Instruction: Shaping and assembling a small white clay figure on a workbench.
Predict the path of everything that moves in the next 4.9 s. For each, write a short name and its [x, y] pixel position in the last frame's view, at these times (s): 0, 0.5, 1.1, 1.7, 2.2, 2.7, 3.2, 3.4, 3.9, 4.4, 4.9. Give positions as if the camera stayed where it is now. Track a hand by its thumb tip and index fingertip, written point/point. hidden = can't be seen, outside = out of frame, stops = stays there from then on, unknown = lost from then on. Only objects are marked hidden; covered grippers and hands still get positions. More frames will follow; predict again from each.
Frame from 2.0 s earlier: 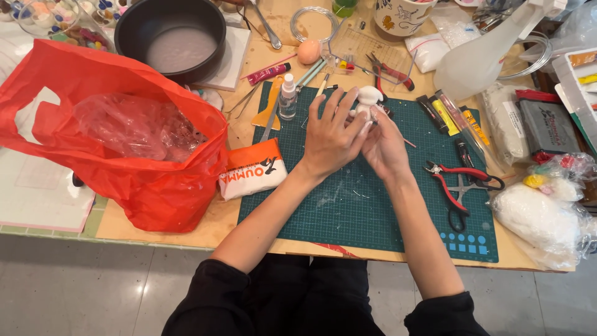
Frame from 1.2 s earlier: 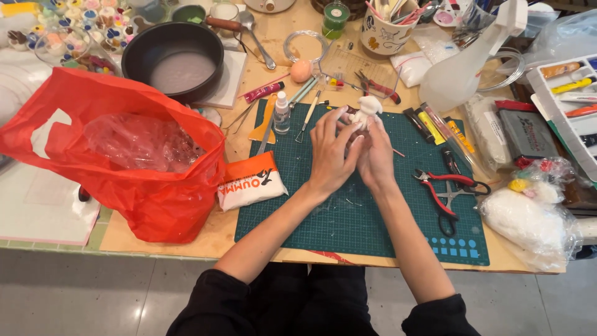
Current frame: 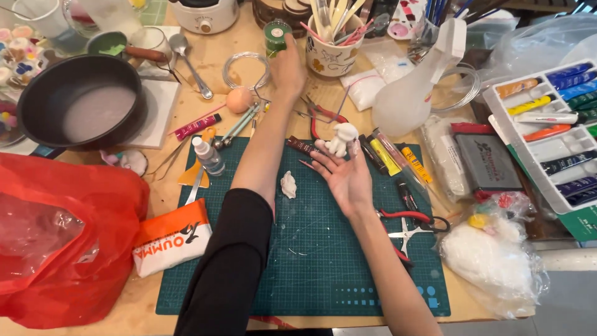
small white clay figure: [342, 139] [345, 138] [358, 133] [361, 137] [360, 135] [360, 135] [359, 138] stops
left hand: [295, 60]/[287, 39] [291, 61]/[289, 41] [299, 100]/[299, 90] [333, 78]/[339, 75] [343, 73]/[345, 71] [325, 77]/[329, 72] [302, 94]/[309, 85] [304, 92]/[307, 85] [298, 84]/[306, 72] [301, 87]/[306, 74] [300, 96]/[310, 87]
right hand: [359, 143]/[335, 134] [364, 141]/[340, 130] [377, 138]/[353, 128] [380, 139]/[354, 132] [376, 139]/[350, 132] [377, 140]/[353, 130] [374, 141]/[350, 133] stops

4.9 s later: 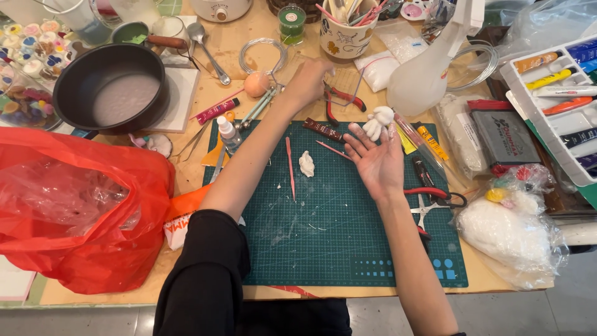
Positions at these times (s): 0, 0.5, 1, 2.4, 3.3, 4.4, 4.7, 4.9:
tiny LED light: hidden hidden hidden hidden hidden [350, 116] [351, 133] [341, 142]
left hand: [321, 82]/[331, 72] [309, 76]/[321, 69] [316, 67]/[323, 45] [311, 80]/[321, 64] [302, 74]/[312, 58] [343, 112]/[352, 92] [348, 124]/[353, 103] [349, 125]/[354, 106]
right hand: [395, 124]/[370, 119] [395, 126]/[370, 119] [395, 125]/[369, 118] [394, 124]/[370, 118] [393, 123]/[368, 118] [367, 131]/[375, 116] [360, 134]/[375, 114] [355, 137]/[373, 116]

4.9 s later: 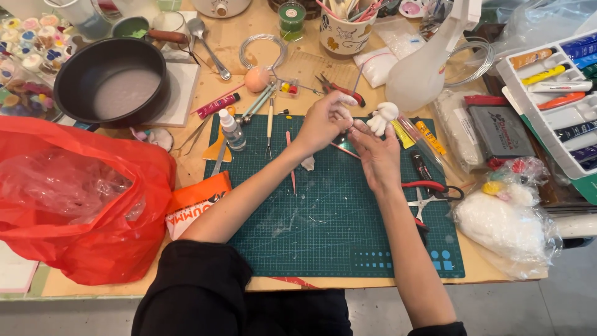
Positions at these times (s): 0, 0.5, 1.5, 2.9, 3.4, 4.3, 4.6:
small white clay figure: [383, 118] [398, 113] [386, 118] [394, 117] stops
tiny LED light: [342, 139] [351, 148] [359, 142] [362, 135] stops
left hand: [351, 122]/[355, 103] [348, 140]/[356, 129] [355, 135]/[357, 122] [356, 133]/[359, 113] [357, 137]/[373, 120] [357, 135]/[364, 119] [356, 132]/[355, 115]
right hand: [357, 133]/[375, 113] [378, 127]/[389, 110] [363, 142]/[378, 115] [366, 139]/[386, 113] [369, 137]/[387, 116] stops

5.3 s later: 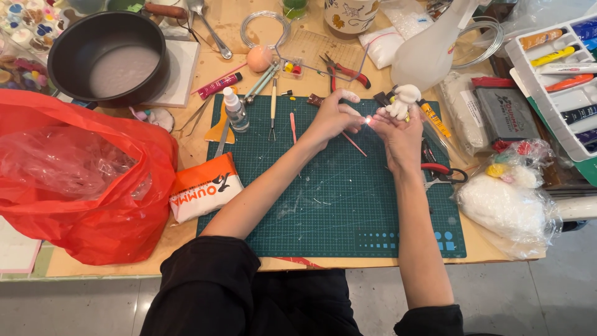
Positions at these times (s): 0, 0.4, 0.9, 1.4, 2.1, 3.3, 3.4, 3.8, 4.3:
small white clay figure: [403, 101] [396, 103] [395, 103] [393, 105] [344, 79] [303, 91] [303, 91] [302, 91] [377, 89]
left hand: [363, 119]/[357, 100] [351, 117]/[349, 93] [355, 116]/[349, 93] [352, 111]/[346, 88] [323, 91]/[311, 61] [293, 99]/[282, 68] [292, 99]/[282, 69] [292, 100]/[281, 69] [304, 113]/[297, 84]
right hand: [374, 122]/[394, 97] [368, 126]/[387, 102] [366, 126]/[385, 102] [365, 125]/[387, 101] [353, 92]/[337, 84] [305, 104]/[296, 88] [305, 105]/[295, 88] [305, 104]/[296, 89] [360, 110]/[367, 89]

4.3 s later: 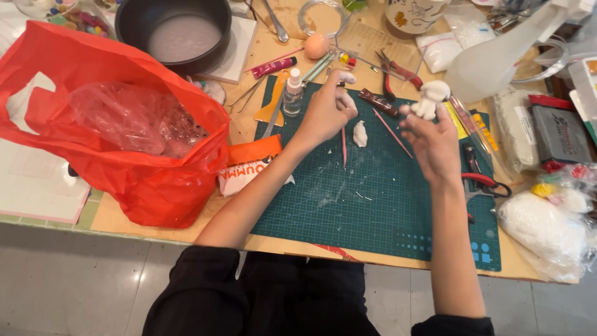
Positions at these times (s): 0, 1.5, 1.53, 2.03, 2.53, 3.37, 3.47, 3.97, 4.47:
small white clay figure: [430, 99] [406, 144] [402, 145] [398, 139] [380, 144] stops
red tote bag: [126, 129] [126, 129] [126, 129] [126, 129] [126, 129] [152, 145] [153, 142] [162, 147] [167, 143]
clear plastic bag of small parts: [138, 119] [138, 119] [138, 119] [138, 119] [138, 119] [144, 125] [145, 125] [173, 131] [175, 127]
left hand: [353, 112]/[352, 82] [358, 122]/[356, 100] [358, 126]/[357, 103] [140, 107]/[152, 103] [184, 188]/[185, 184] [101, 51]/[112, 65] [107, 54]/[117, 67] [179, 130]/[180, 126] [173, 112]/[171, 110]
right hand: [413, 118]/[421, 97] [392, 157]/[399, 144] [390, 158]/[397, 145] [388, 156]/[404, 137] [203, 192]/[188, 175] [196, 190]/[195, 173] [196, 179]/[196, 158] [210, 150]/[207, 126] [215, 148]/[209, 110]

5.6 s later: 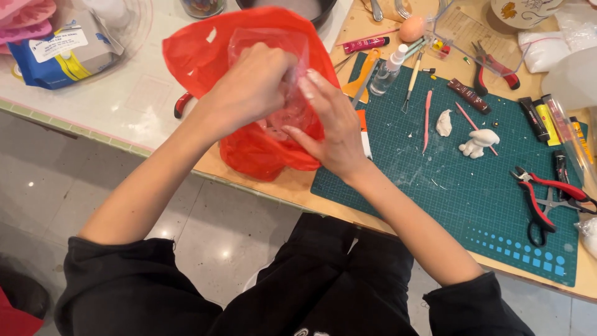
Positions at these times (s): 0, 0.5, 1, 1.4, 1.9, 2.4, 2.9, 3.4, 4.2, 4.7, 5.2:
red tote bag: [259, 98] [256, 94] [255, 101] [253, 104] [251, 110] [251, 112] [254, 110] [267, 113] [273, 106] [269, 107] [263, 104]
clear plastic bag of small parts: [280, 84] [280, 94] [267, 70] [262, 91] [255, 116] [250, 98] [252, 98] [262, 97] [268, 91] [253, 90] [238, 77]
left hand: [278, 83]/[280, 79] [260, 93]/[266, 73] [266, 91]/[272, 73] [253, 87]/[262, 68] [236, 102]/[236, 77] [212, 84]/[211, 67] [223, 70]/[215, 68] [218, 50]/[207, 54] [217, 53]/[216, 53] [212, 52]/[216, 55] [226, 48]/[228, 41]
right hand: [290, 124]/[306, 80] [291, 128]/[290, 118] [274, 102]/[280, 102] [265, 97]/[268, 90] [244, 99]/[247, 85] [278, 88]/[270, 80] [271, 89]/[268, 84] [304, 81]/[292, 78] [321, 63]/[315, 43] [290, 79]/[270, 61] [255, 79]/[250, 58]

